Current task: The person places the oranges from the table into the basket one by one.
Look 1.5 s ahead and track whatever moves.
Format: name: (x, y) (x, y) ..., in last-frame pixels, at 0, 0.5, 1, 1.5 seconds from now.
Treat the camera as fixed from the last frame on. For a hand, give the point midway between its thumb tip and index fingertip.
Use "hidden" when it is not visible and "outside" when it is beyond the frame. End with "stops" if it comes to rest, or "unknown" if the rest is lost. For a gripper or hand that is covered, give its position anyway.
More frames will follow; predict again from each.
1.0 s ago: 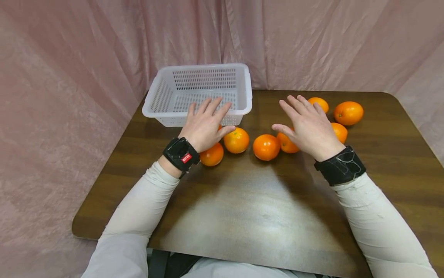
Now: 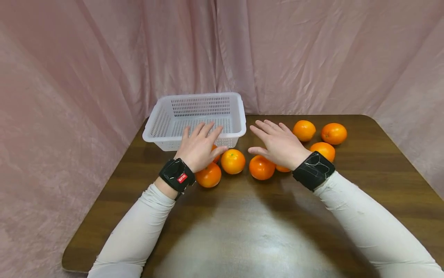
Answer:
left hand: (223, 138) (222, 137) (219, 135) (213, 136)

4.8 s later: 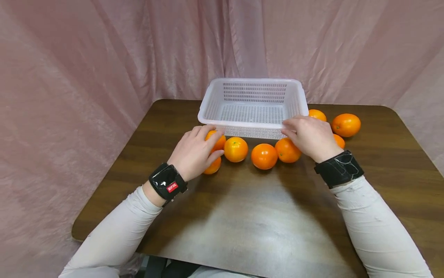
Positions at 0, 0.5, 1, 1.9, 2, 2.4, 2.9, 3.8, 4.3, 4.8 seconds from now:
orange: (209, 162) (209, 162) (209, 162) (208, 162) (208, 162) (210, 155) (213, 136) (219, 104) stops
left hand: (221, 142) (218, 161) (215, 163) (214, 166) (214, 166) (217, 158) (219, 138) (224, 104) stops

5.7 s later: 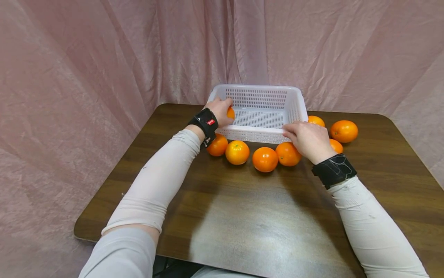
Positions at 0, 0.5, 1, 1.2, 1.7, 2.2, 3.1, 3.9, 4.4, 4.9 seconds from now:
orange: (225, 114) (227, 116) (227, 117) (227, 117) (227, 118) (227, 120) (226, 122) stops
left hand: (230, 113) (231, 114) (231, 116) (232, 116) (232, 118) (232, 119) (230, 121) (231, 121) (235, 119) (238, 110)

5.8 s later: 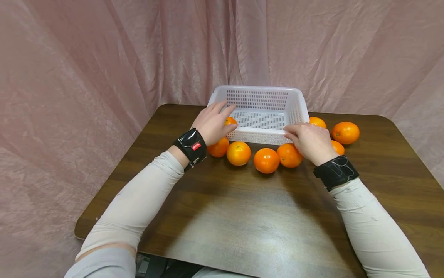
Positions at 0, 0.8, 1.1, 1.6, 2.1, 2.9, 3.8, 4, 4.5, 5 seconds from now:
left hand: (233, 116) (232, 131) (230, 138) (226, 146) stops

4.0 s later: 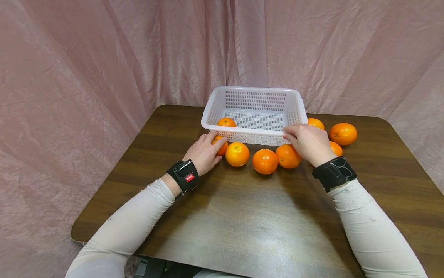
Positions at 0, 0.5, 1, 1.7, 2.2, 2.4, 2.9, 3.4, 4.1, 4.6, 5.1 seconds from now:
orange: (217, 146) (217, 146) (216, 146) (214, 145) (213, 144) (213, 142) (214, 137) (217, 128) (218, 119) (219, 112) (222, 105)
left hand: (223, 148) (223, 148) (222, 148) (219, 147) (218, 146) (218, 145) (219, 139) (220, 131) (222, 121) (223, 114) (227, 107)

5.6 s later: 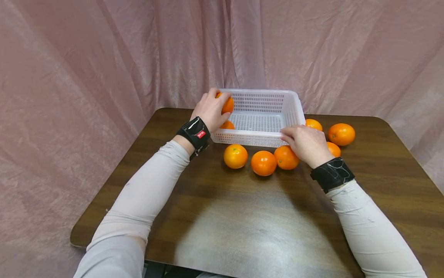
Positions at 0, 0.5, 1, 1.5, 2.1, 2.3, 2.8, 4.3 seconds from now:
orange: (223, 103) (224, 101) (224, 99) (224, 102) (227, 104) (228, 106) (229, 110) (229, 118)
left hand: (229, 104) (228, 101) (229, 99) (229, 102) (231, 104) (232, 106) (233, 109) (234, 115)

